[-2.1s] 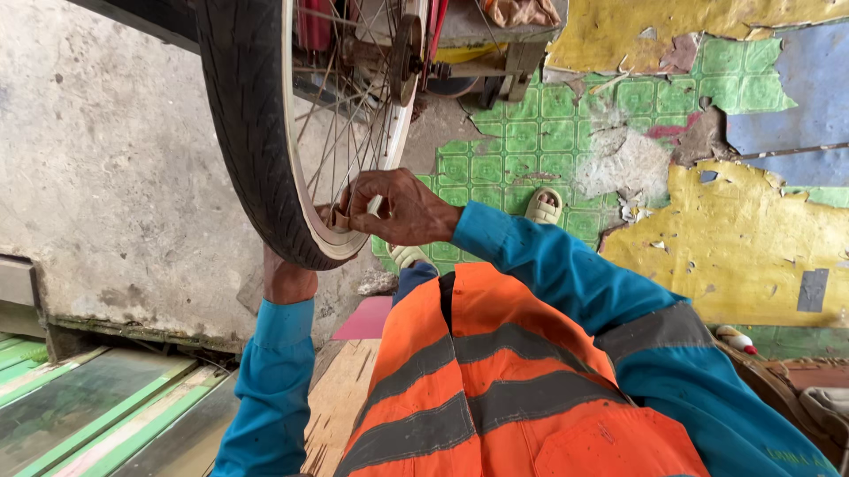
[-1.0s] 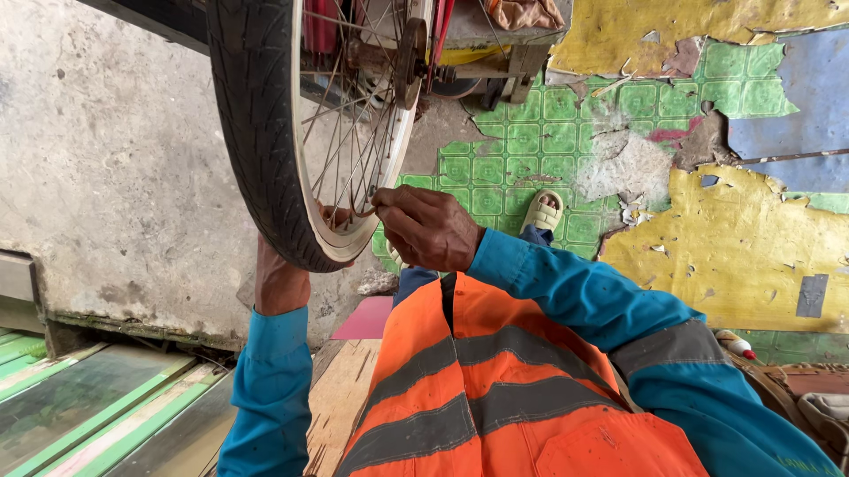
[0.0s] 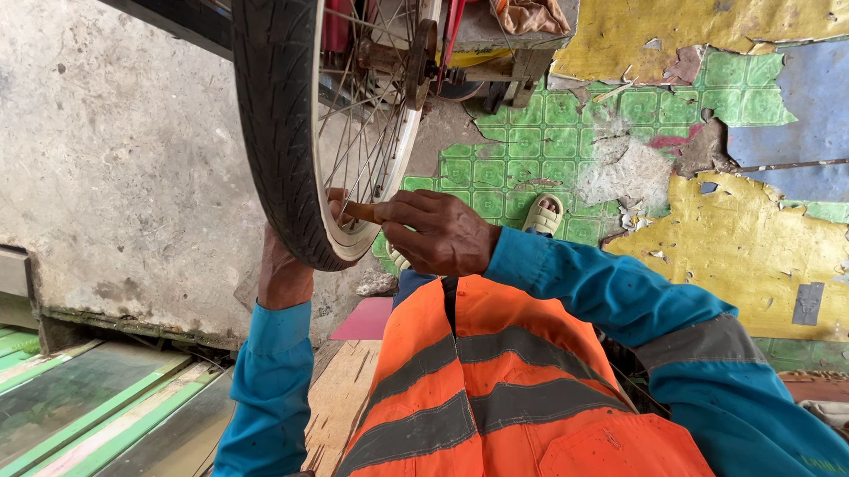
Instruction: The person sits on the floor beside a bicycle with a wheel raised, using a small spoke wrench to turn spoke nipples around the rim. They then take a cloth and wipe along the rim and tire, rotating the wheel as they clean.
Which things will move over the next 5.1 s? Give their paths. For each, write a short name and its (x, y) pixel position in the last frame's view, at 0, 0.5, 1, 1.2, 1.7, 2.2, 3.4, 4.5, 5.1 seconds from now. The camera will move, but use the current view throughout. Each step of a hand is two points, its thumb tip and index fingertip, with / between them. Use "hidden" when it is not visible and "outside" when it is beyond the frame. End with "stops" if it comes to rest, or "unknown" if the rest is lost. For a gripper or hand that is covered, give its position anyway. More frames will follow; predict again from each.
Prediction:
small brown strip: (362, 211) (354, 210) (352, 211) (349, 212) (351, 210) (347, 213) (359, 213) (349, 221) (346, 223)
left hand: (334, 217)/(335, 197) (333, 217)/(335, 201) (333, 231)/(339, 204) (319, 223)/(334, 204) (314, 228)/(329, 210) (314, 227)/(329, 211) (319, 231)/(331, 211) stops
right hand: (399, 236)/(398, 233) (387, 229)/(382, 224) (389, 239)/(371, 226) (386, 236)/(369, 224) (370, 224)/(382, 211) (368, 220)/(362, 209) (391, 211)/(399, 212) (363, 231)/(368, 225) (361, 219)/(367, 219)

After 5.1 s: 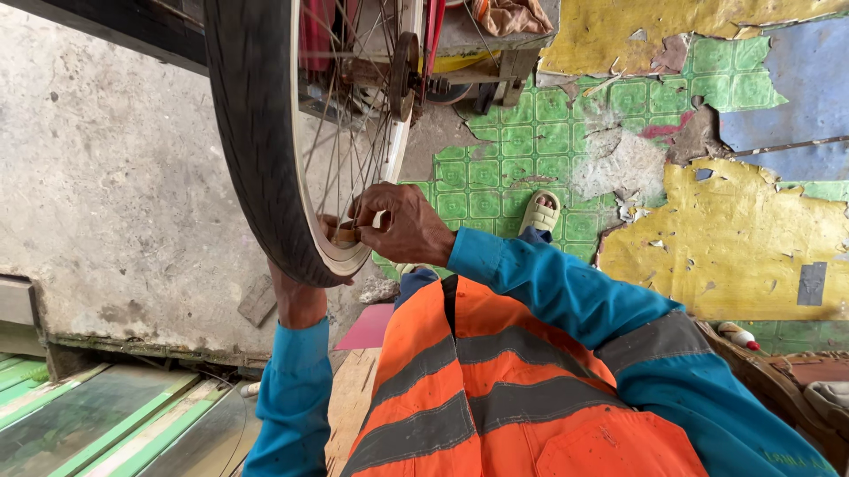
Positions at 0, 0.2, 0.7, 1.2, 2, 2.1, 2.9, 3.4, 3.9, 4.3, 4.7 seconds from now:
small brown strip: (345, 235) (345, 232) (344, 237) (339, 235) (346, 232) (347, 233) (369, 221) (344, 230) stops
left hand: (324, 240)/(325, 223) (301, 223)/(312, 214) (309, 247)/(307, 225) (313, 232)/(313, 216) (306, 226)/(312, 221) (335, 244)/(324, 234) (330, 222)/(335, 215) (321, 232)/(328, 219) (327, 242)/(325, 226) (323, 241)/(323, 220) (311, 240)/(313, 220)
right hand: (359, 230)/(365, 229) (363, 240)/(369, 234) (366, 232)/(373, 232) (360, 243)/(367, 237) (368, 233)/(376, 229) (368, 225)/(374, 223) (399, 225)/(405, 221) (362, 232)/(365, 220) (362, 228)/(368, 225) (361, 228)/(360, 223) (358, 225)/(360, 222)

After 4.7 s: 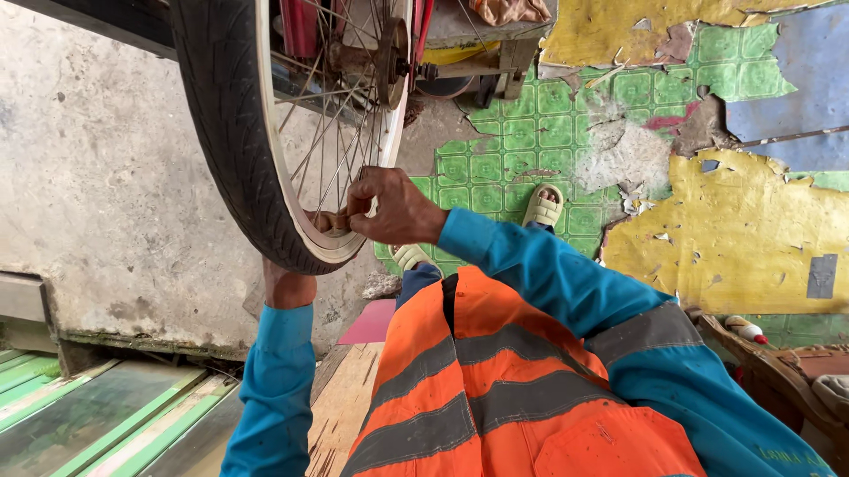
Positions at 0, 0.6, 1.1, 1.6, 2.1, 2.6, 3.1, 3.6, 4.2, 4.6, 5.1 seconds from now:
small brown strip: (337, 221) (340, 224) (335, 221) (336, 219) (338, 215) (334, 211) (338, 210) (367, 208) (355, 213) (345, 218) (341, 220)
left hand: (308, 234)/(310, 213) (318, 234)/(321, 211) (310, 236)/(303, 204) (308, 231)/(313, 213) (315, 223)/(317, 206) (306, 221)/(314, 207) (314, 217)/(309, 200) (318, 219)/(319, 201) (335, 214)/(337, 205) (319, 228)/(319, 215) (315, 234)/(317, 212)
right hand: (354, 218)/(356, 215) (359, 218)/(368, 214) (351, 227)/(354, 220) (355, 214)/(366, 211) (352, 214)/(358, 212) (351, 215)/(355, 211) (358, 204)/(368, 204) (396, 214)/(400, 212) (376, 209)/(373, 202) (366, 217)/(373, 216) (363, 222)/(370, 221)

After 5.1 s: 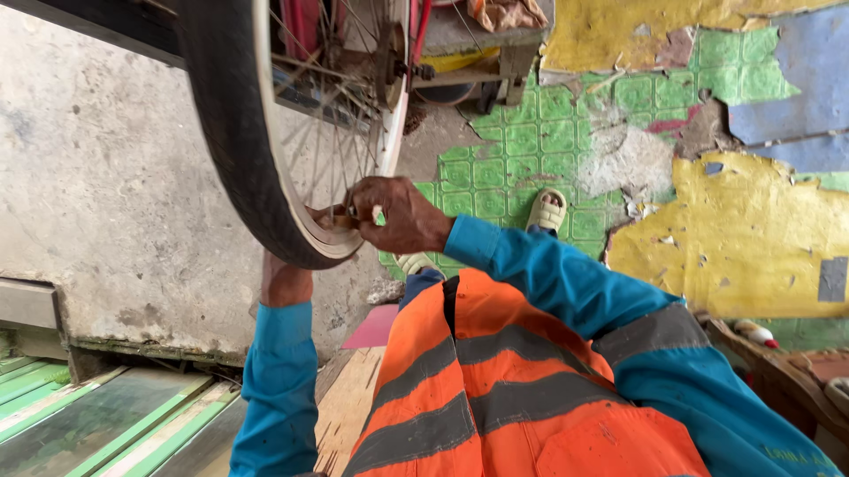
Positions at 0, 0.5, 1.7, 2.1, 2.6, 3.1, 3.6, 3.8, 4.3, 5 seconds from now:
small brown strip: (344, 221) (339, 220) (340, 220) (338, 217) (339, 208) (362, 220) (347, 220) stops
left hand: (318, 234)/(321, 214) (315, 235)/(316, 211) (315, 231)/(318, 213) (311, 218)/(316, 206) (321, 210)/(322, 204) (326, 211)/(334, 208) (318, 228)/(320, 210) stops
right hand: (365, 223)/(372, 222) (361, 228)/(364, 224) (362, 221)/(362, 219) (355, 223)/(358, 220) (358, 215)/(363, 211) (391, 227)/(389, 224) (366, 222)/(368, 216) (356, 220)/(364, 217) (356, 229)/(359, 222) (358, 231)/(361, 226)

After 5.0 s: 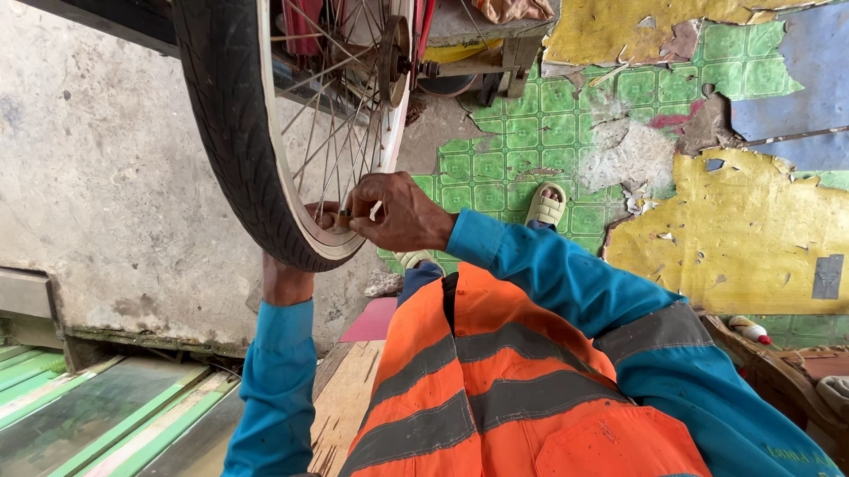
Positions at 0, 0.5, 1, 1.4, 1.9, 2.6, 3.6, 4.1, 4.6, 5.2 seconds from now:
bicycle wheel with black tire and white rim: (292, 115) (290, 111) (294, 113) (296, 114) (294, 113) (285, 107) (290, 109) (298, 113) (327, 117) (340, 118)
small brown strip: (341, 220) (339, 221) (338, 221) (333, 220) (336, 212) (364, 207) (346, 219) (344, 214) (357, 212) (367, 211)
left hand: (319, 228)/(323, 208) (313, 232)/(321, 213) (311, 228)/(317, 208) (302, 229)/(304, 206) (303, 225)/(300, 203) (311, 218)/(318, 208) (322, 239)/(320, 213) (322, 241)/(321, 215) (333, 218)/(336, 201) (340, 214)/(349, 211)
right hand: (357, 227)/(361, 223) (355, 222)/(360, 220) (356, 222)/(366, 219) (350, 227)/(355, 221) (354, 209)/(359, 208) (392, 218)/(400, 218) (358, 223)/(371, 220) (360, 220)/(369, 218) (375, 214)/(380, 212) (380, 205)/(390, 205)

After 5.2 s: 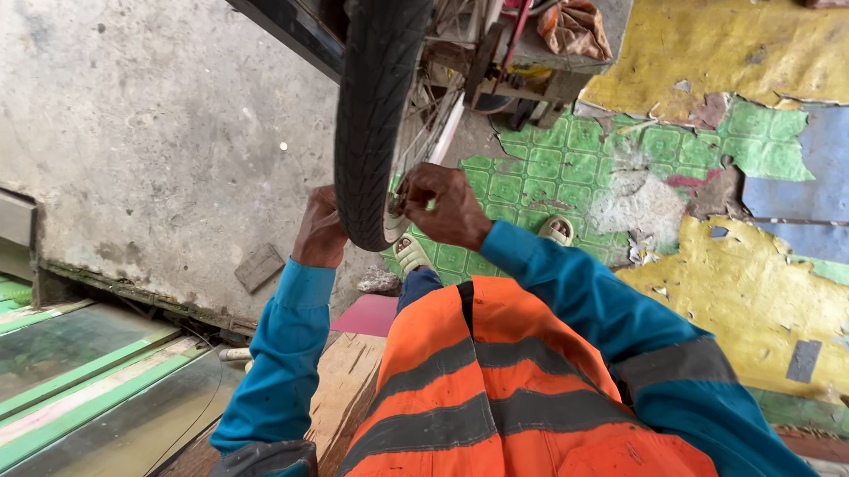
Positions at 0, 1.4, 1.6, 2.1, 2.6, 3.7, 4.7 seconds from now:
bicycle wheel with black tire and white rim: (393, 109) (384, 107) (384, 107) (381, 105) (371, 102) stops
small brown strip: (397, 204) (385, 207) (385, 209) (383, 209) (377, 204) (379, 184) (375, 205)
left hand: (371, 201)/(379, 200) (360, 206)/(363, 200) (329, 188)/(342, 184) (364, 209)/(364, 196) (346, 217)/(335, 181) (309, 174)/(331, 161) (343, 211)/(351, 200)
right hand: (410, 201)/(420, 203) (397, 215)/(406, 213) (399, 213)/(406, 214) (391, 216)/(402, 216) (396, 204)/(403, 205) (385, 187)/(400, 194) (386, 212)/(394, 202)

